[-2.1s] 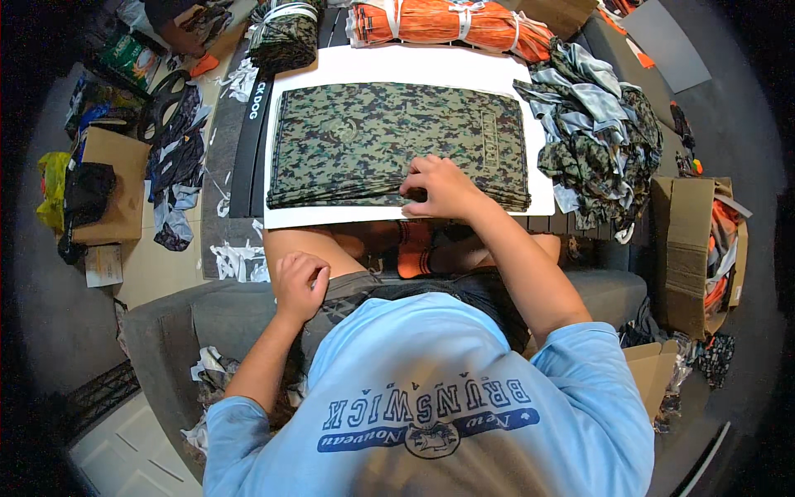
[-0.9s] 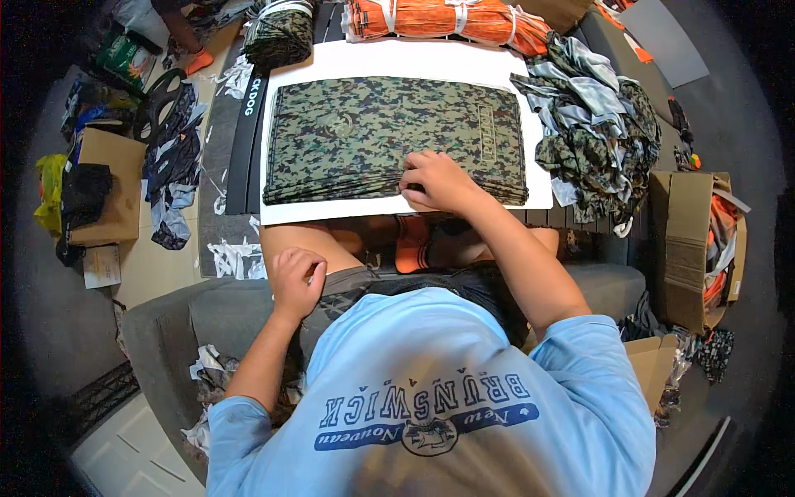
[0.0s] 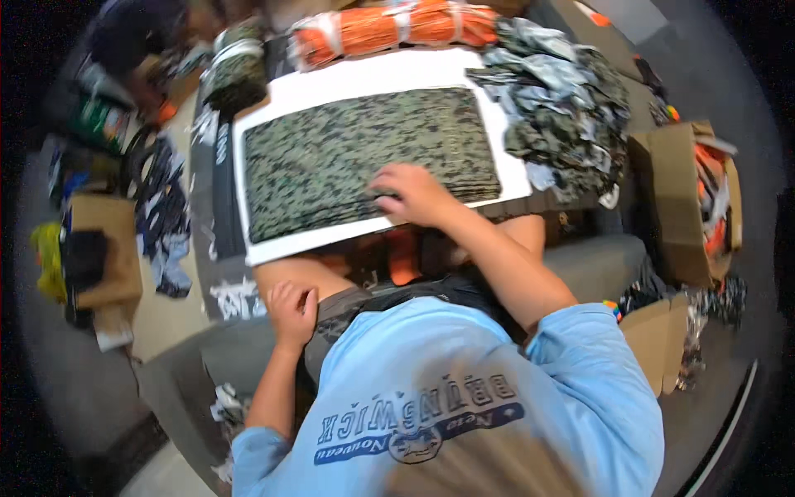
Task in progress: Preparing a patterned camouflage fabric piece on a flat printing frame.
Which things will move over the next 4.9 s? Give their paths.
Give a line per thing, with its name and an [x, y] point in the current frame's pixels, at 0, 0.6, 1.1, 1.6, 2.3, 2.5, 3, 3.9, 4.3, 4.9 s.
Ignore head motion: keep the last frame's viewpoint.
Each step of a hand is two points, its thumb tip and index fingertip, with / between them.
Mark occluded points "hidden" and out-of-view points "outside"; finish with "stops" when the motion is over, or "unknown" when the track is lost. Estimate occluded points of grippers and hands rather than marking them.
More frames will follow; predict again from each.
green camouflage fabric piece: hidden hidden [615, 65] [631, 19] outside [503, 1] outside [361, 162] [344, 168] [312, 157]
left hand: [313, 295]/[310, 294] [327, 286]/[325, 286] [314, 290]/[312, 290] [308, 294]/[306, 293] [376, 123]/[352, 104] [389, 127]/[403, 124] [220, 63]/[262, 54] [264, 179]/[249, 171] [223, 223]/[216, 220] [187, 188]/[188, 186]
right hand: [381, 202]/[374, 193] [591, 90]/[597, 88] [595, 70]/[602, 63] unknown

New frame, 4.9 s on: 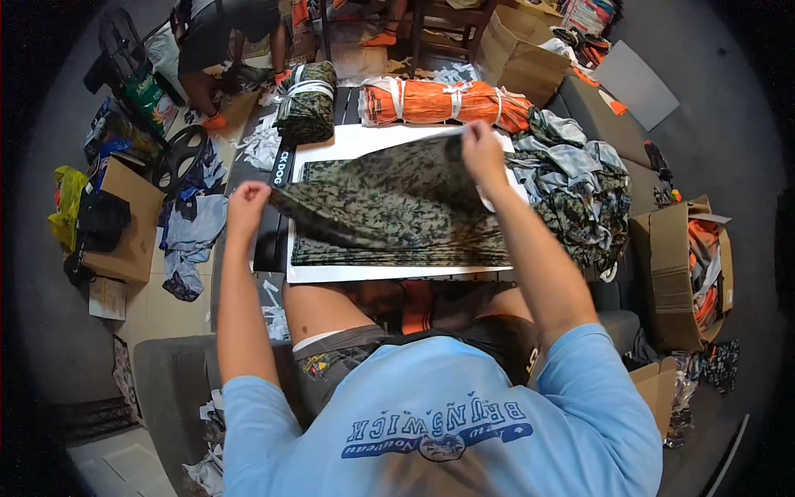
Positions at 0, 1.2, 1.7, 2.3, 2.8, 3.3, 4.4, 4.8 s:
green camouflage fabric piece: [388, 196] [442, 47] [479, 57] [436, 184] [432, 199] [434, 199] [433, 212] [433, 214]
left hand: [266, 189]/[266, 187] outside [191, 33]/[201, 26] [269, 227]/[272, 227] [264, 243]/[267, 245] [245, 244]/[248, 247] [222, 273]/[226, 274] [217, 281]/[222, 281]
right hand: [469, 134]/[469, 131] [610, 6]/[605, 2] [641, 100]/[635, 92] [557, 228]/[553, 226] [564, 249]/[563, 247] [578, 257]/[577, 255] [598, 263]/[597, 262] [606, 269]/[606, 267]

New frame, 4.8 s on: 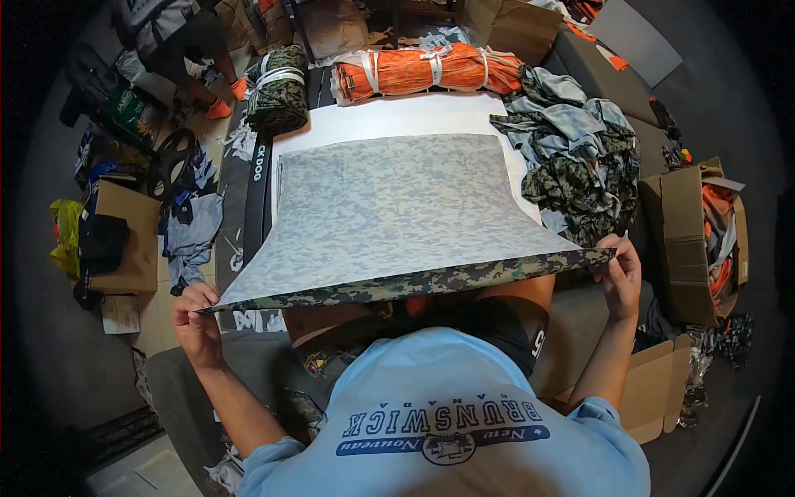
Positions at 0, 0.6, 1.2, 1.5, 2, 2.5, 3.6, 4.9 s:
green camouflage fabric piece: [397, 221] [396, 210] [391, 193] [396, 188] [392, 190] [389, 207] [394, 165] [399, 191]
left hand: [194, 316]/[201, 313] [220, 224]/[226, 223] [270, 157]/[273, 161] [276, 150]/[280, 154] [280, 157]/[279, 158] [282, 266]/[280, 259] [261, 218]/[262, 212] [316, 215]/[315, 209]
right hand: [611, 261]/[612, 257] [565, 193]/[561, 192] [506, 136]/[505, 142] [502, 138]/[503, 143] [489, 143]/[490, 142] [499, 239]/[498, 229] [518, 193]/[517, 187] [476, 206]/[478, 189]

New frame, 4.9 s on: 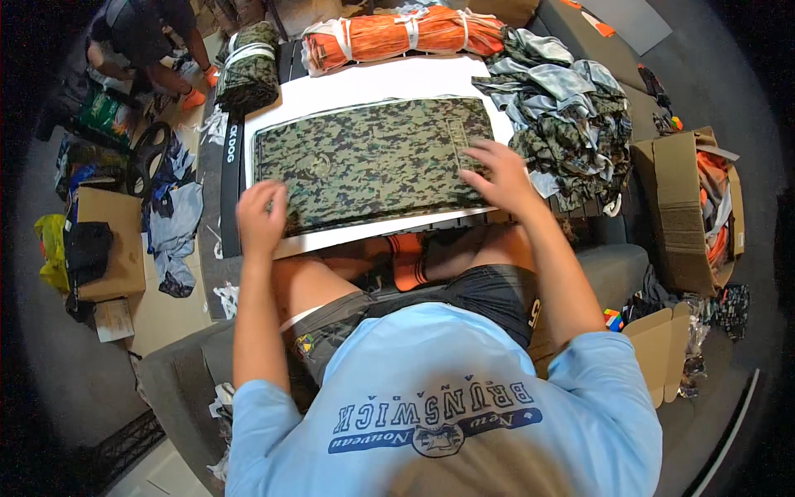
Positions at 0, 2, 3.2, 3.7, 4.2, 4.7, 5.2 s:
right hand: [462, 174]/[463, 155] [438, 93]/[445, 82] [456, 100]/[460, 96] [450, 114]/[450, 109] [468, 108]/[473, 105] [470, 100]/[477, 102] [422, 124]/[420, 112]

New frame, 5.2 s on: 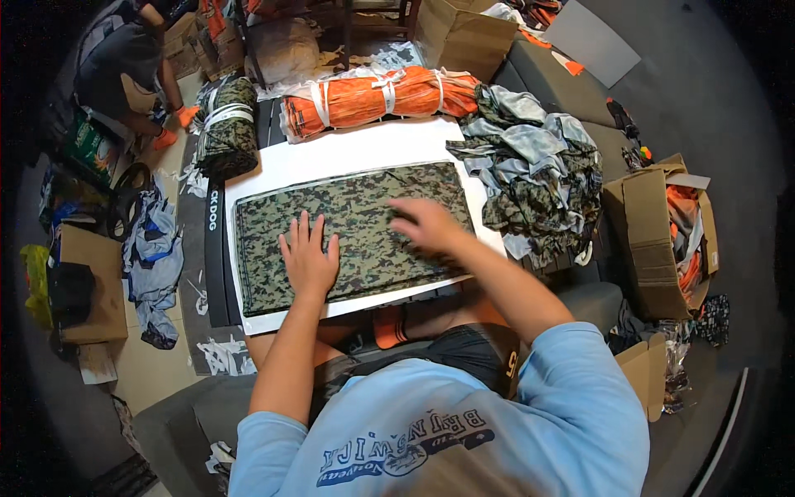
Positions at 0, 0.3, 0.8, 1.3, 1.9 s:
right hand: [403, 212]/[401, 197] [441, 174]/[458, 160] [401, 236]/[409, 207] [413, 235]/[422, 208] [402, 242]/[404, 210]

